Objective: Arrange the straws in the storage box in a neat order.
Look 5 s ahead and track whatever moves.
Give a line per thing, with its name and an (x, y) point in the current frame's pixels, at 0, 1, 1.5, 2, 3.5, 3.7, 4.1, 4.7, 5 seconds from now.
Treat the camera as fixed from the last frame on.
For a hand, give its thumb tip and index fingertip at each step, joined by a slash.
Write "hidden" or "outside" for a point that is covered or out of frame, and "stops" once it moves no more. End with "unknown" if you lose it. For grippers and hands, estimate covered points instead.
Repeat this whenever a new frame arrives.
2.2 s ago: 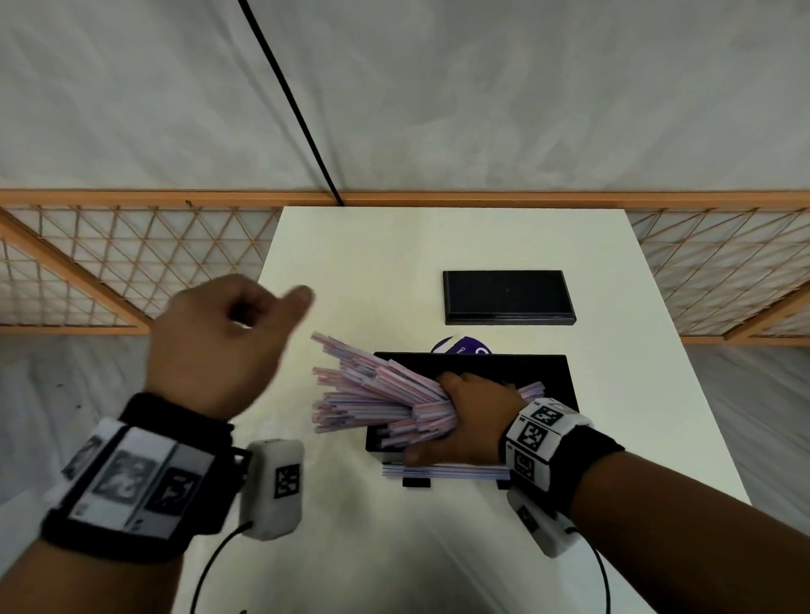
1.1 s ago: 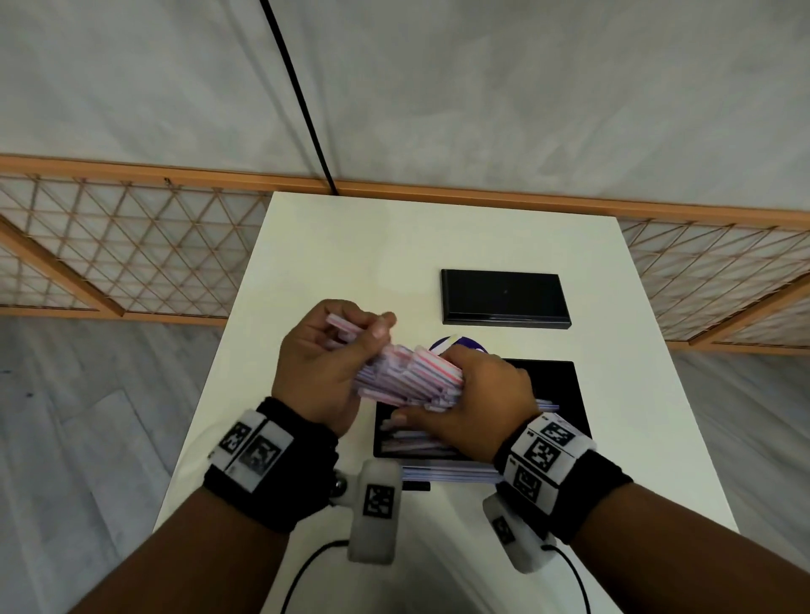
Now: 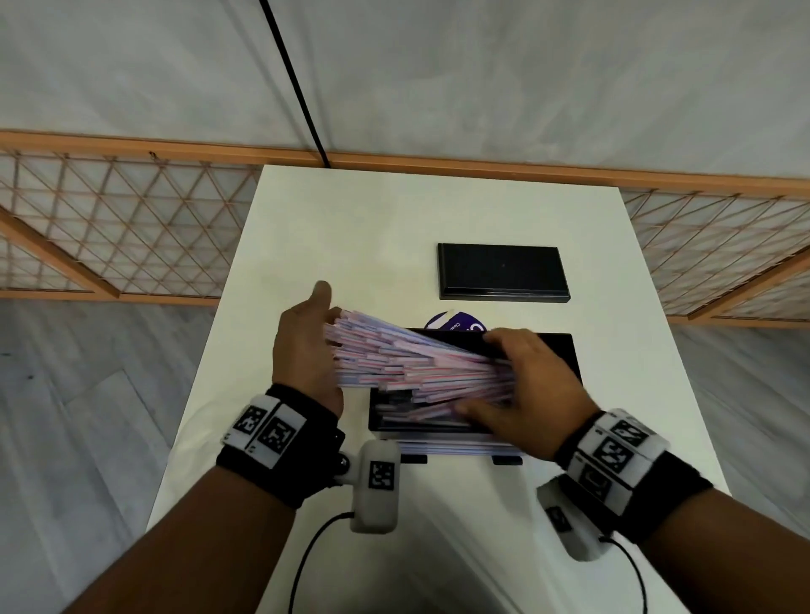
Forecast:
left hand: (329, 283)/(355, 305) (345, 302)/(365, 320) (351, 313)/(359, 329) (356, 313)/(360, 326) (376, 318)/(365, 329) (371, 324)/(362, 330) (366, 321)/(359, 333) (386, 310)/(355, 333) (396, 318)/(368, 324)
right hand: (461, 410)/(480, 353) (483, 399)/(491, 374) (461, 414)/(474, 373) (389, 423)/(417, 384) (413, 450)/(437, 397) (411, 450)/(430, 396) (411, 451)/(413, 389) (385, 443)/(431, 383) (413, 454)/(446, 385)

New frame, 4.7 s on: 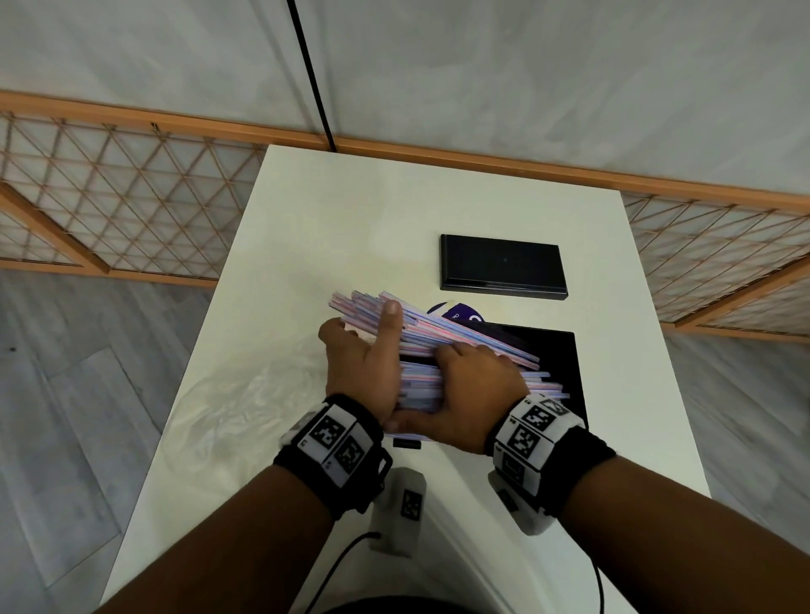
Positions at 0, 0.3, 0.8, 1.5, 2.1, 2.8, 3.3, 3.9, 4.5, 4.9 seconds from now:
bundle of pink and blue striped straws: (424, 347) (429, 358) (434, 361) (418, 357) (418, 358) (420, 357) (436, 362) (433, 365) (435, 363) (429, 359)
left hand: (394, 292)/(359, 315) (403, 300)/(372, 307) (395, 336)/(384, 347) (314, 291)/(361, 297) (331, 296)/(352, 302) (367, 294)/(336, 297) (401, 323)/(386, 296) (392, 312)/(391, 315) (397, 314)/(400, 312) (391, 310)/(393, 303)
right hand: (387, 422)/(431, 368) (413, 434)/(445, 371) (443, 397)/(473, 348) (427, 394)/(436, 366) (408, 395)/(430, 380) (402, 396)/(440, 357) (437, 390)/(465, 350) (424, 387)/(448, 342) (413, 391)/(438, 333) (427, 365)/(442, 327)

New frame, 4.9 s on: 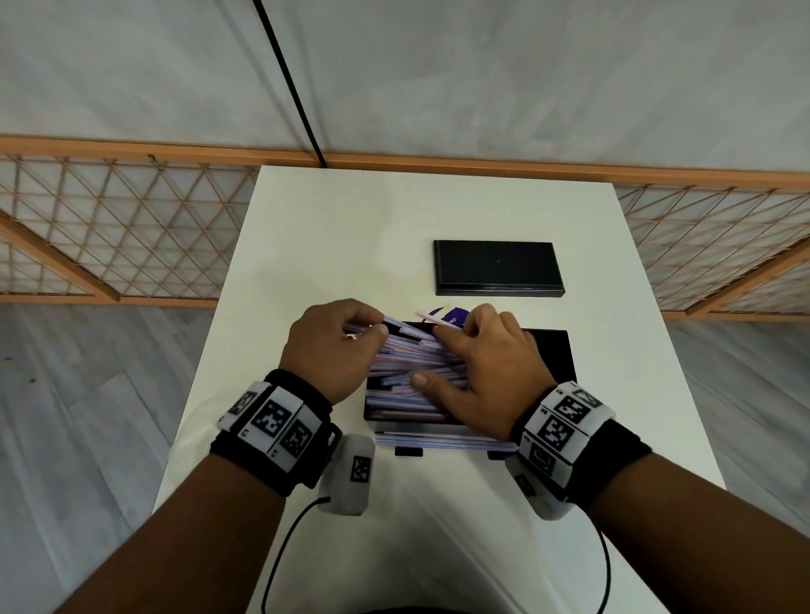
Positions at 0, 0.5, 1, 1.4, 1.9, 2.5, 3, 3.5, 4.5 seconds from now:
bundle of pink and blue striped straws: (420, 367) (410, 364) (416, 373) (412, 369) (407, 365) (437, 373) (427, 370) stops
left hand: (380, 321)/(382, 314) (336, 296)/(338, 292) (378, 308)/(368, 312) (361, 327)/(362, 333) (345, 298)/(354, 326) (368, 319)/(360, 315) (359, 304)/(355, 315) (369, 311)/(350, 312) (391, 319)/(363, 317)
right hand: (416, 374)/(433, 334) (416, 385)/(427, 347) (410, 405)/(424, 343) (399, 405)/(415, 352) (378, 396)/(406, 350) (477, 393)/(503, 372) (438, 406)/(457, 372) (417, 406)/(450, 382) (396, 403)/(435, 365)

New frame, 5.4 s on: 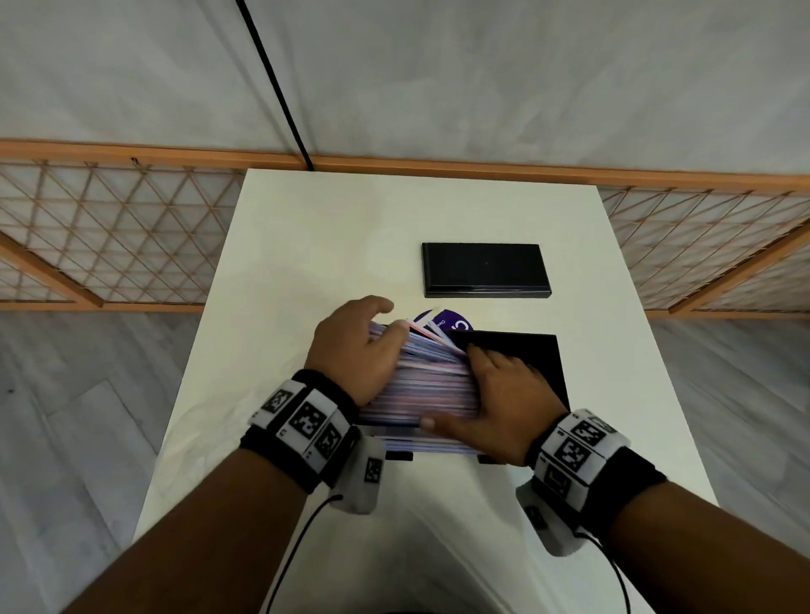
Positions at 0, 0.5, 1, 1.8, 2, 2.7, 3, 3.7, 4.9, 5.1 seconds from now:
bundle of pink and blue striped straws: (428, 380) (430, 382) (435, 387) (446, 384) (452, 384) (422, 384) (430, 385) (453, 390) (431, 384) (430, 383)
left hand: (399, 318)/(394, 306) (401, 335)/(398, 337) (431, 325)/(426, 324) (446, 327)/(443, 332) (433, 329)/(435, 335) (365, 364)/(365, 368) (406, 335)/(398, 330) (461, 331)/(451, 326) (376, 315)/(365, 316) (365, 327)/(366, 333)
right hand: (422, 419)/(458, 353) (408, 417)/(438, 346) (417, 406)/(429, 349) (451, 389)/(466, 387) (458, 383)/(475, 374) (432, 378)/(440, 373) (421, 420)/(453, 371) (440, 449)/(445, 363) (418, 448)/(445, 355) (415, 447)/(441, 363)

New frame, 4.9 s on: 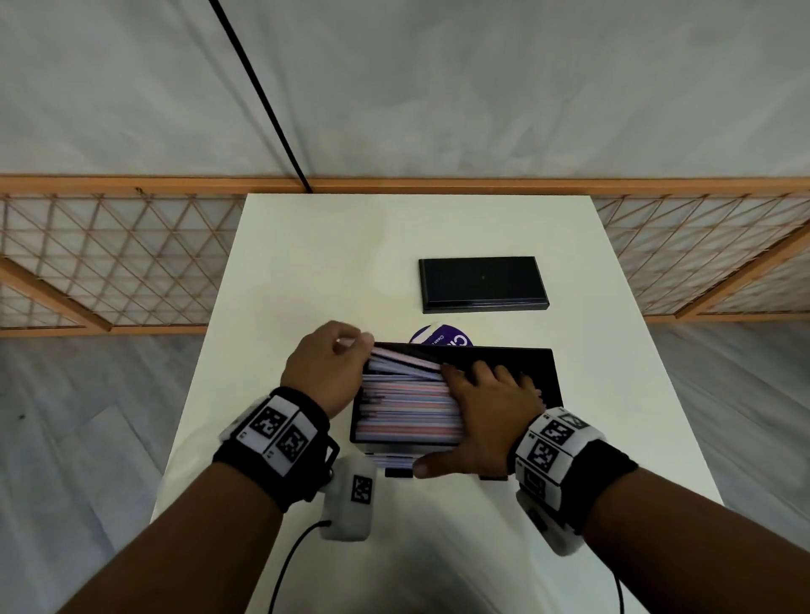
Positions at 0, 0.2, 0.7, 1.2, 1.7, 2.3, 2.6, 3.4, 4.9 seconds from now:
left hand: (371, 335)/(361, 337) (360, 347)/(362, 353) (369, 370)/(374, 372) (396, 384)/(404, 393) (370, 358)/(365, 355) (350, 359)/(353, 362) (375, 381)/(380, 375) (444, 341)/(435, 344) (375, 340)/(365, 320)
right hand: (415, 469)/(442, 372) (412, 468)/(438, 380) (420, 445)/(451, 384) (423, 412)/(442, 391) (419, 458)/(442, 387) (417, 460)/(433, 386) (432, 467)/(446, 383) (442, 441)/(444, 402) (421, 467)/(418, 363)

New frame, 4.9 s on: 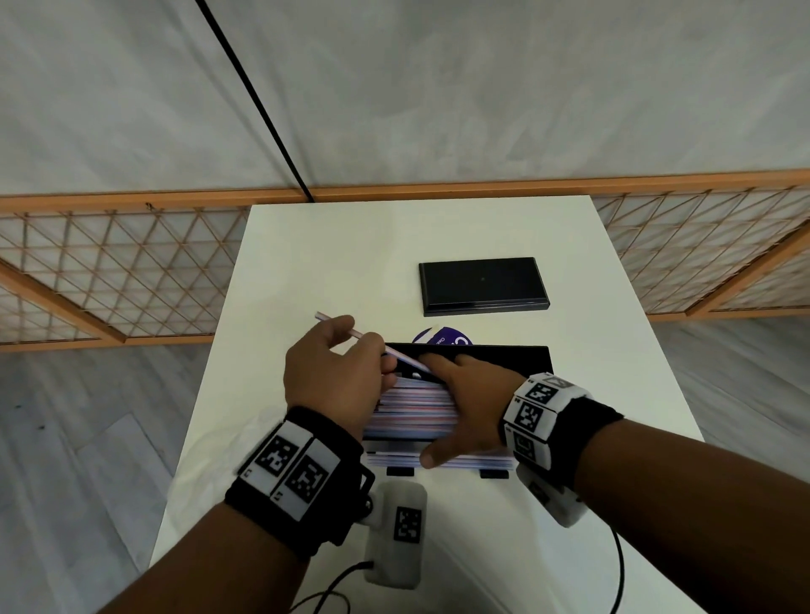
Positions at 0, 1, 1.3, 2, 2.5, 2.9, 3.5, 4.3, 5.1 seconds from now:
bundle of pink and blue striped straws: (425, 409) (429, 411) (440, 406) (447, 439) (449, 432) (447, 431) (451, 433) (450, 426) (448, 412)
left hand: (370, 343)/(362, 323) (412, 353)/(379, 323) (449, 419)/(444, 371) (435, 488)/(434, 421) (440, 485)/(433, 424) (440, 485)/(429, 429) (435, 487)/(429, 441) (436, 482)/(435, 433) (448, 482)/(450, 442)
right hand: (418, 465)/(416, 364) (411, 470)/(436, 396) (423, 479)/(435, 405) (444, 499)/(448, 435) (445, 500)/(450, 438) (447, 499)/(459, 450) (460, 495)/(474, 454) (457, 494)/(465, 460) (448, 496)/(455, 464)

